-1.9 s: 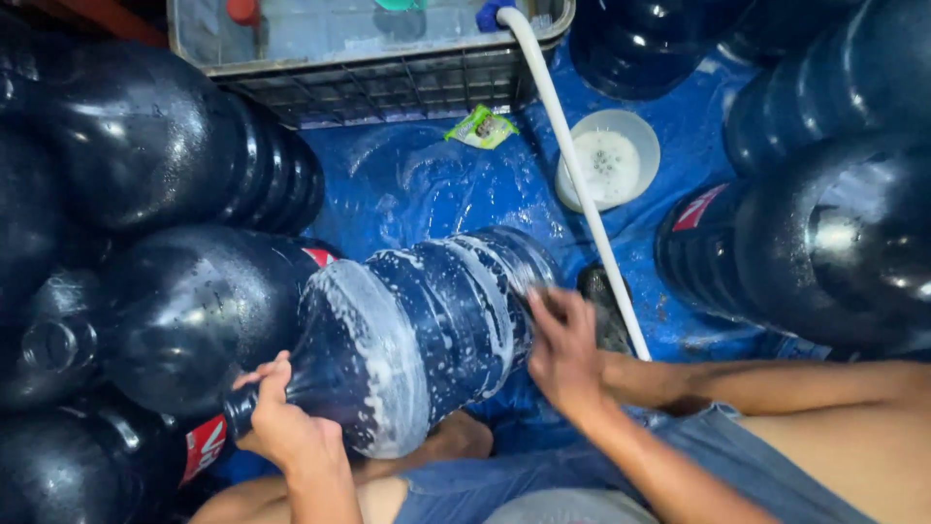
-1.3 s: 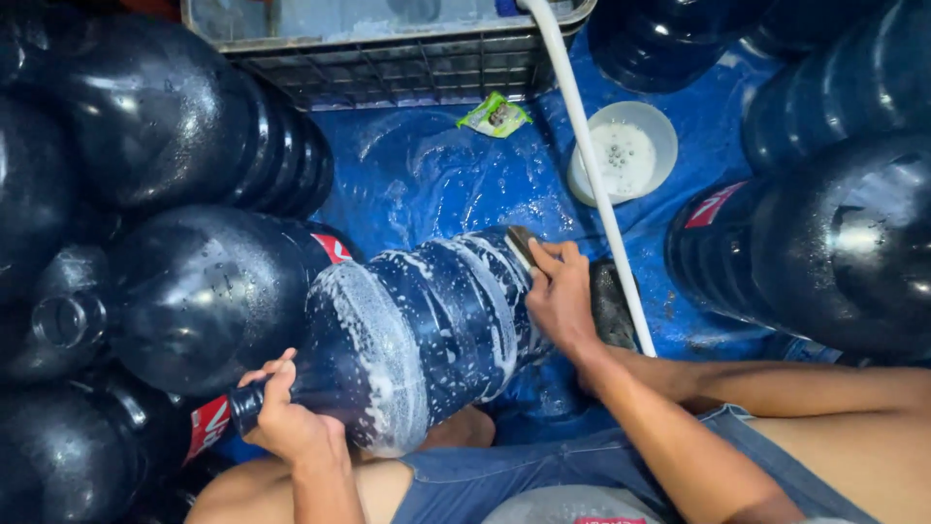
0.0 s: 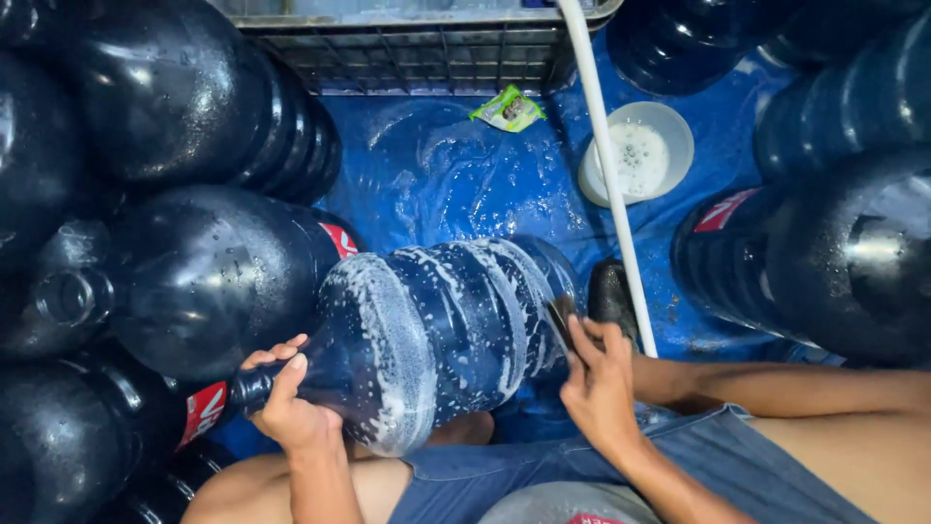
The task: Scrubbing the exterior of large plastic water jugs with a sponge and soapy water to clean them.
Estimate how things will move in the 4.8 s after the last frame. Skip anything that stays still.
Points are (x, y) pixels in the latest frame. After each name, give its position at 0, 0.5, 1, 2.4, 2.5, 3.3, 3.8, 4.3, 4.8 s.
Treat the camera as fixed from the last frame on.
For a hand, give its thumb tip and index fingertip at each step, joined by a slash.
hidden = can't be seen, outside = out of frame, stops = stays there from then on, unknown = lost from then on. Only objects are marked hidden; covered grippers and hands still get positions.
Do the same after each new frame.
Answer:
soapy blue plastic water jug: (433, 335) (429, 325) (429, 319) (429, 315) (429, 312) (462, 319) (444, 305) (439, 309) (435, 310)
small brown scrub brush: (566, 326) (548, 317) (546, 336) (562, 305) (546, 316) (643, 238) (574, 263) (567, 295) (565, 307)
left hand: (297, 369)/(269, 361) (288, 351)/(267, 349) (282, 353)/(262, 356) (295, 331)/(266, 375) (292, 331)/(267, 371) (309, 321)/(289, 330) (308, 353)/(278, 345) (312, 360)/(279, 352) (319, 348)/(276, 353)
right hand: (576, 363)/(568, 321) (561, 360)/(546, 311) (543, 371)/(541, 336) (547, 333)/(560, 304) (535, 341)/(544, 314) (636, 268)/(657, 232) (569, 304)/(564, 263) (565, 332)/(563, 288) (572, 344)/(566, 299)

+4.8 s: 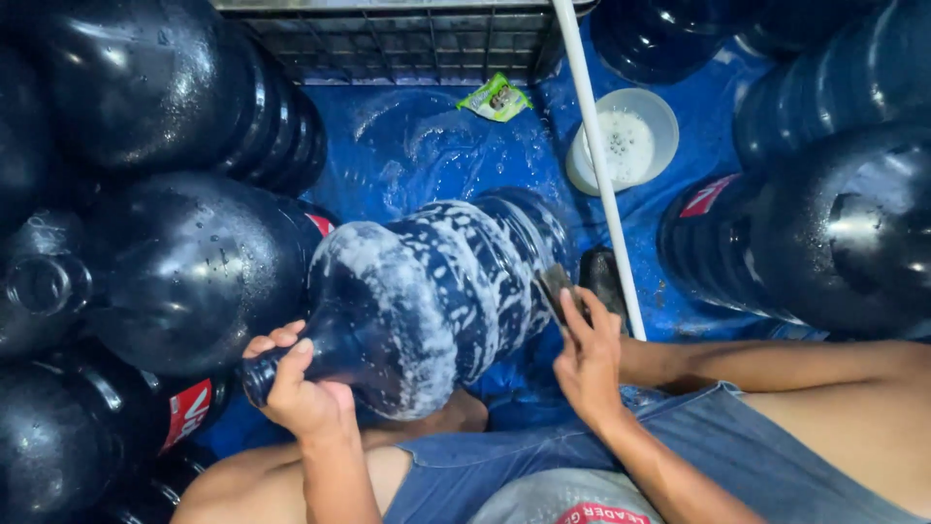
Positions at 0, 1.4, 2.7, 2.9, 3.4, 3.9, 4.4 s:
soapy blue plastic water jug: (429, 301) (432, 299) (428, 295) (429, 302) (436, 305) (443, 310) (509, 267)
small brown scrub brush: (559, 295) (562, 314) (549, 171) (538, 230) (510, 204) (528, 220) (695, 113)
left hand: (312, 344)/(269, 350) (301, 357)/(276, 351) (296, 334)/(265, 336) (301, 343)/(268, 342) (312, 346)/(276, 339) (316, 348)/(284, 340) (290, 348)/(289, 326)
right hand: (567, 332)/(559, 287) (554, 339)/(568, 309) (574, 201)/(557, 172) (558, 271)/(536, 235) (538, 220)/(512, 200) (553, 247)/(527, 220) (712, 154)/(685, 115)

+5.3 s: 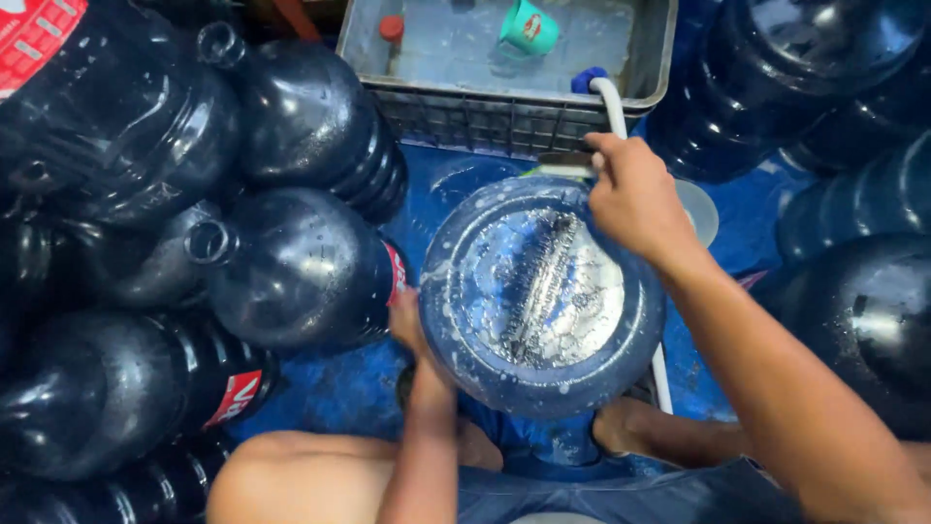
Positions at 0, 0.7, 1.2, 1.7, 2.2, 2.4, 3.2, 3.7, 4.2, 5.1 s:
soapy blue plastic water jug: (538, 303) (529, 262) (569, 260) (576, 276) (574, 281) (575, 280) (539, 262) (545, 241) (535, 239) (539, 247)
small brown scrub brush: (575, 164) (665, 236) (597, 270) (644, 225) (603, 288) (599, 272) (669, 232) (681, 261) (680, 246) (656, 311)
left hand: (378, 271)/(389, 243) (470, 245)/(450, 183) (509, 238)/(503, 183) (507, 257)/(505, 201) (501, 260)/(504, 202) (504, 258)/(505, 200) (531, 275)/(522, 211) (561, 242)/(536, 178) (559, 255)/(538, 191) (549, 270)/(539, 201)
right hand: (603, 166)/(584, 142) (669, 239)/(680, 233) (662, 333)/(594, 275) (720, 284)/(641, 225) (637, 407)/(580, 287) (642, 367)/(583, 280) (677, 244)/(677, 234) (741, 317)/(681, 253) (716, 315)/(678, 239) (643, 347)/(658, 313)

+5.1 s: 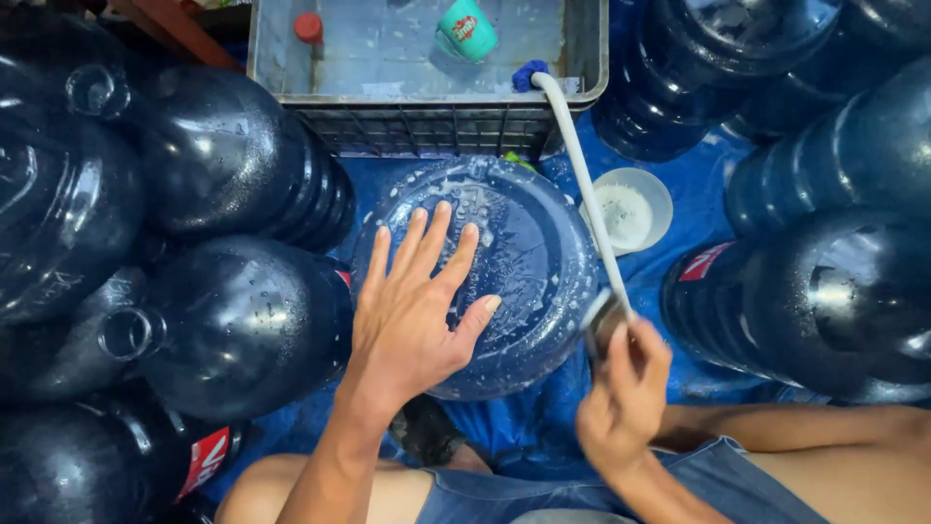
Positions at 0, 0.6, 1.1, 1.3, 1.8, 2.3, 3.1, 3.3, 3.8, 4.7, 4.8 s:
soapy blue plastic water jug: (477, 279) (479, 282) (486, 296) (483, 298) (469, 285) (478, 300) (499, 317) (505, 320) (501, 310) (487, 302) (488, 310)
small brown scrub brush: (608, 323) (545, 330) (595, 270) (570, 330) (583, 356) (588, 272) (599, 273) (570, 353) (573, 357) (597, 378) (623, 341)
left hand: (490, 304)/(470, 229) (491, 293)/(473, 228) (494, 304)/(486, 244) (485, 309)/(485, 241) (491, 298)/(481, 235) (501, 314)/(494, 248) (514, 324)/(521, 272) (521, 334)/(536, 278) (506, 324)/(524, 269) (535, 322)/(521, 245) (536, 331)/(524, 255)
right hand: (601, 360)/(610, 328) (571, 387)/(542, 340) (646, 349)/(591, 264) (571, 401)/(573, 329) (581, 372)/(580, 363) (611, 320)/(586, 273) (662, 338)/(601, 275) (622, 406)/(569, 346) (617, 412)/(576, 362) (603, 405)/(598, 367) (626, 362)/(628, 323)

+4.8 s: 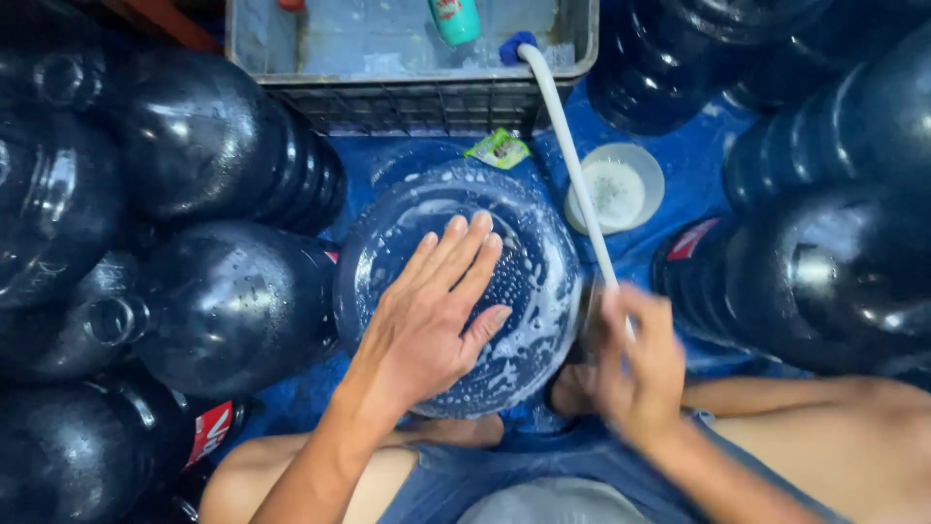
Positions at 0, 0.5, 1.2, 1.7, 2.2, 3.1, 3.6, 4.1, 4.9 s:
soapy blue plastic water jug: (458, 291) (449, 300) (454, 303) (468, 305) (471, 309) (466, 307) (460, 302) (468, 302) (469, 321)
small brown scrub brush: (596, 320) (565, 351) (533, 368) (563, 289) (588, 267) (594, 261) (589, 338) (598, 237) (568, 288)
left hand: (506, 311)/(494, 236) (498, 319)/(487, 245) (483, 306)/(494, 245) (499, 309)/(510, 246) (504, 314)/(515, 253) (489, 314)/(513, 258) (478, 306)/(506, 253) (492, 309)/(517, 252) (499, 334)/(523, 280)
right hand: (600, 341)/(600, 303) (566, 385)/(564, 344) (544, 415)/(528, 364) (565, 368)/(557, 286) (644, 323)/(578, 258) (596, 293)/(601, 246) (597, 333)/(580, 326) (622, 269)/(592, 225) (607, 318)/(564, 279)

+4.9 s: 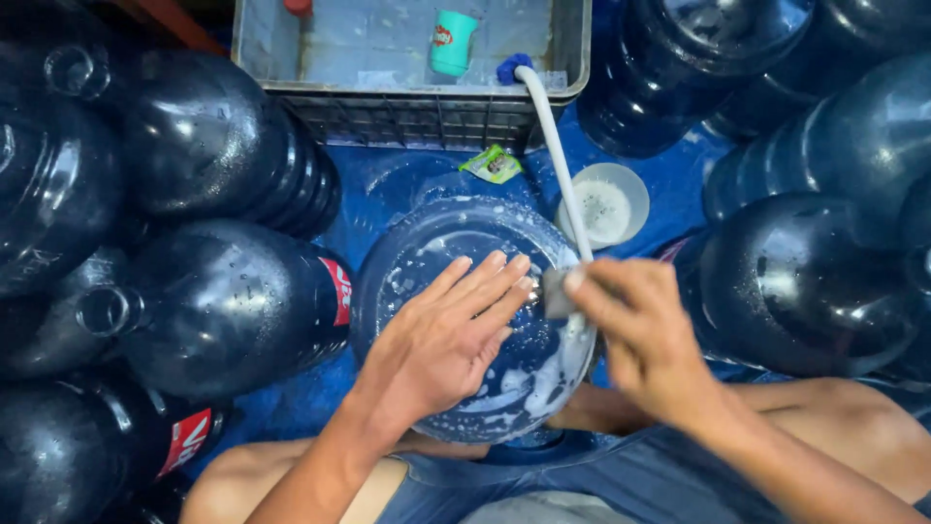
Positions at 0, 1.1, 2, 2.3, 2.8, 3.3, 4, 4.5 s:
soapy blue plastic water jug: (474, 320) (506, 343) (435, 313) (447, 317) (437, 293) (453, 300) (472, 323) (459, 310)
small brown scrub brush: (569, 293) (476, 242) (559, 345) (573, 307) (549, 370) (571, 324) (581, 286) (577, 362)
left hand: (502, 333)/(527, 282) (544, 363)/(557, 342) (487, 330)/(487, 263) (506, 339)/(519, 284) (483, 313)/(501, 258) (501, 329)/(523, 270) (507, 348)/(511, 272) (490, 331)/(498, 265)
right hand: (604, 322)/(567, 283) (501, 278)/(457, 228) (569, 371)/(556, 336) (579, 348)/(573, 293) (547, 399)/(545, 361) (569, 350)/(571, 315) (608, 319)/(574, 274) (577, 388)/(587, 349)

